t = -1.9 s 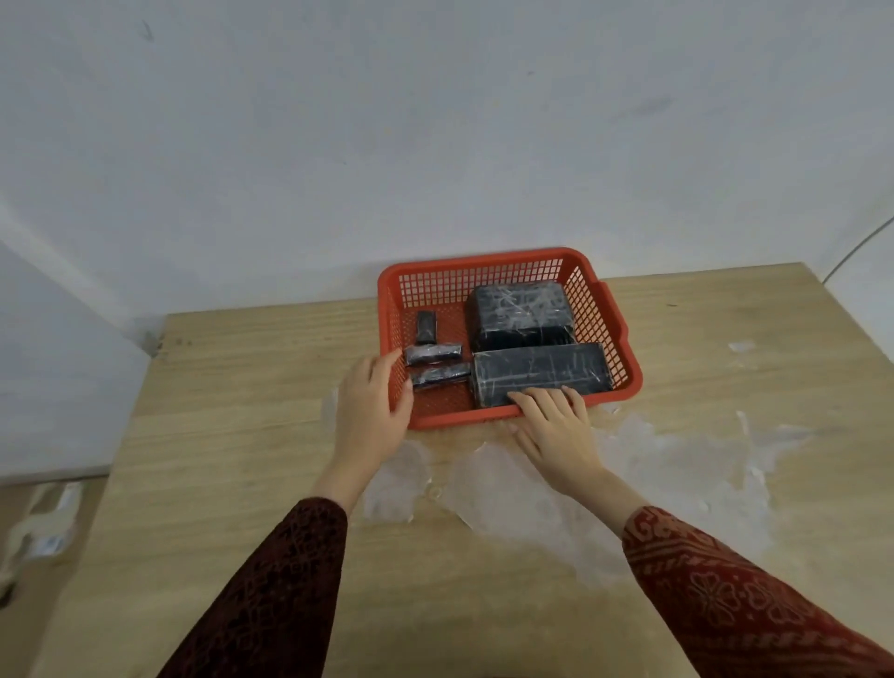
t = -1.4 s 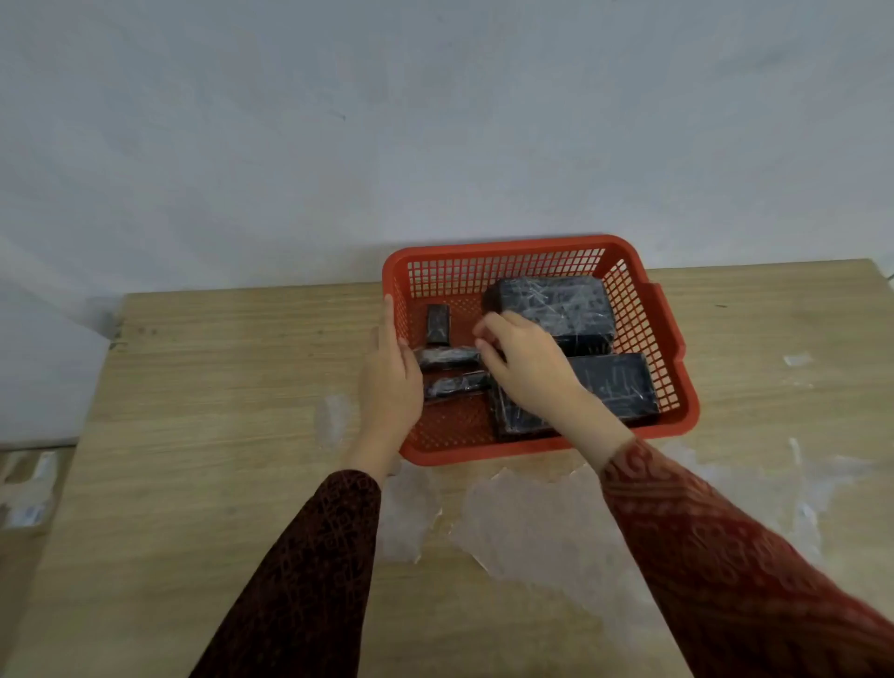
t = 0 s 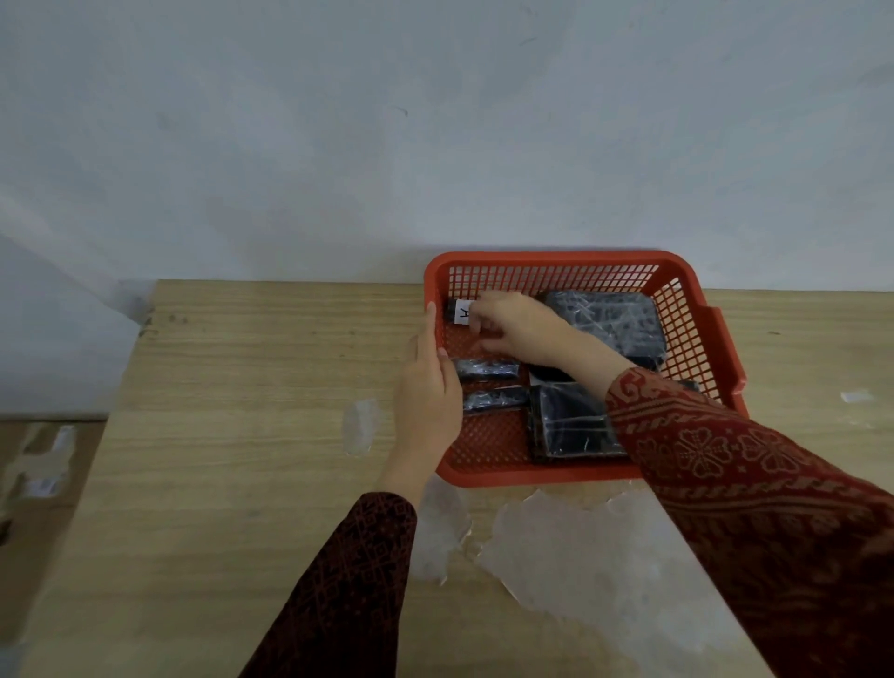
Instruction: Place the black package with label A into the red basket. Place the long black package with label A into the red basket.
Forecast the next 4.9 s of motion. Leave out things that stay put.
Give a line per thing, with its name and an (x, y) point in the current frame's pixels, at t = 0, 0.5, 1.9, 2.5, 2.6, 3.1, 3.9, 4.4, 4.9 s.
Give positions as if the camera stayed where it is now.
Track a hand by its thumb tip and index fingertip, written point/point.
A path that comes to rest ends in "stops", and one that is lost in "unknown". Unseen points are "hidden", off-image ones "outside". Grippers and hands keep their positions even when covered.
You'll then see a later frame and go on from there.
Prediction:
small slim black package with label A: (487, 369) (479, 349) (475, 331) stops
small square black package with label A: hidden hidden hidden (569, 432) (569, 432) (569, 432) (568, 431) (484, 358) (495, 379)
long black box package with label A: (583, 419) (583, 419) (615, 412) (819, 530) (808, 548) (792, 480) stops
left hand: (441, 347)/(429, 300) (440, 348)/(428, 300) (538, 485)/(530, 452) (545, 493)/(529, 469) (542, 490)/(528, 468) (546, 487)/(532, 466) (517, 470)/(523, 442) (452, 396)/(434, 349) (447, 394)/(431, 346)
right hand: (477, 347)/(480, 333) (485, 344)/(485, 337) (634, 444)/(595, 378) (782, 532)/(840, 491) (768, 543)/(820, 506) (686, 448)/(686, 414) (561, 439)/(539, 398) (510, 371)/(473, 336) (497, 400)/(493, 368)

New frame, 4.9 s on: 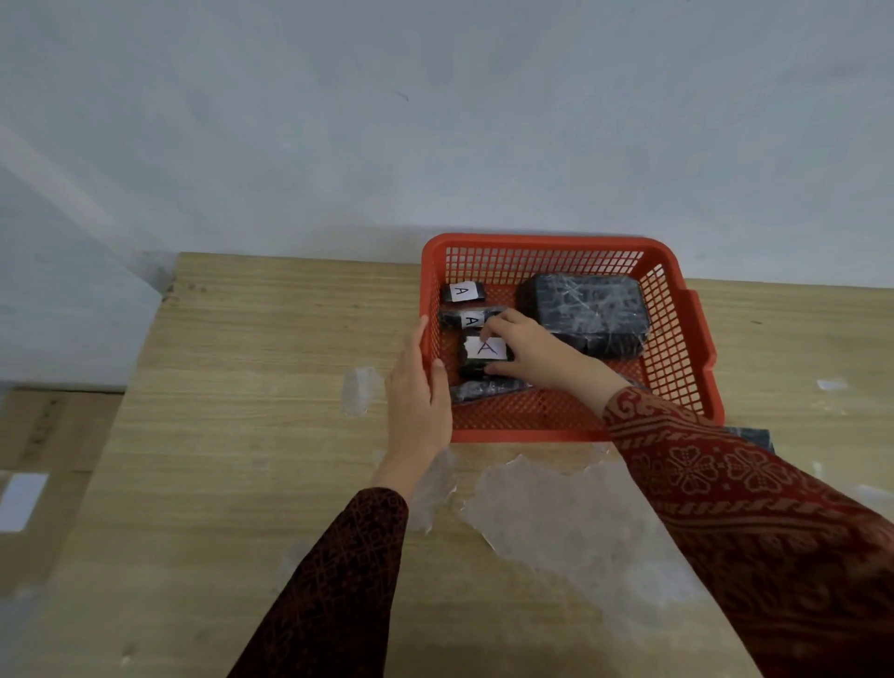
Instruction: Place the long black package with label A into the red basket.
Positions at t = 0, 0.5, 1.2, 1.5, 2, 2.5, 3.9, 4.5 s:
thin stick-shaped black package with label A: (494, 387) (494, 387) (494, 387) (494, 387) (494, 387) (494, 387) (501, 415) (505, 418)
small square black package with label A: (485, 351) (464, 335) (471, 339) stops
small flat black package with wide label A: (617, 386) (617, 386) (608, 382) (586, 354) (480, 367) (476, 373) (481, 380) (481, 380)
right hand: (486, 371)/(484, 343) (471, 356)/(470, 329) (616, 417)/(608, 364) (588, 360)/(582, 341) (485, 365)/(477, 347) (498, 395)/(501, 370) (528, 410)/(523, 403) (483, 305)/(479, 299)

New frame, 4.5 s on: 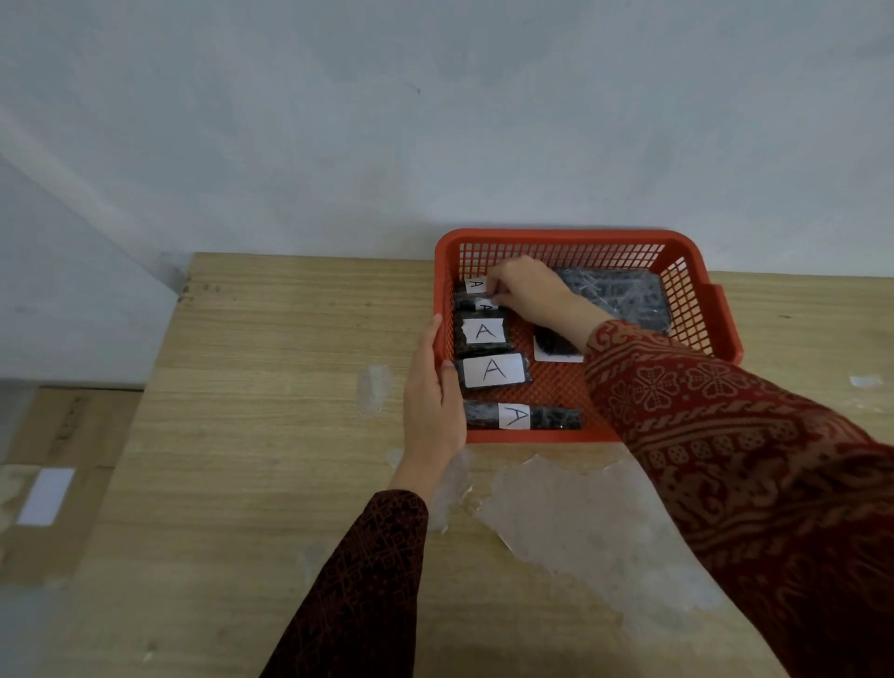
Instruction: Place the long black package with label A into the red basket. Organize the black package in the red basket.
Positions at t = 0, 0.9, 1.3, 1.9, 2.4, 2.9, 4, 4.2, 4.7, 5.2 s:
long black box package with label A: (783, 456) (783, 456) (783, 456) (783, 456) (783, 456) (783, 456) (783, 456) (783, 456) (852, 540) outside
left hand: (445, 359)/(438, 315) (445, 359)/(438, 316) (446, 359)/(440, 316) (474, 359)/(471, 319) (576, 322)/(560, 287) (568, 273)/(548, 265) (588, 323)/(562, 280) (648, 332)/(639, 290) (764, 489)/(805, 461) outside
right hand: (497, 301)/(493, 295) (494, 309)/(497, 298) (505, 315)/(497, 297) (591, 336)/(592, 300) (638, 339)/(671, 285) (648, 274)/(691, 258) (647, 336)/(665, 286) (756, 447)/(769, 407) (791, 605)/(822, 548) outside

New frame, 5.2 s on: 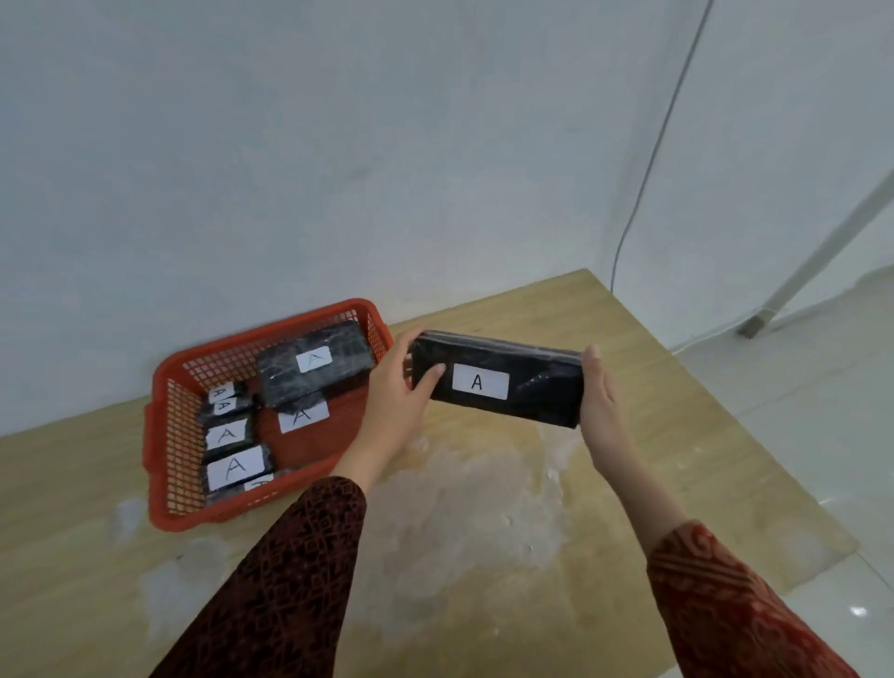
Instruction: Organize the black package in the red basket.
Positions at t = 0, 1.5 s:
long black box package with label A: (497, 379) (310, 410)
left hand: (442, 366)/(430, 326) (278, 426)/(258, 408)
right hand: (585, 348)/(552, 368) (379, 401)/(361, 361)

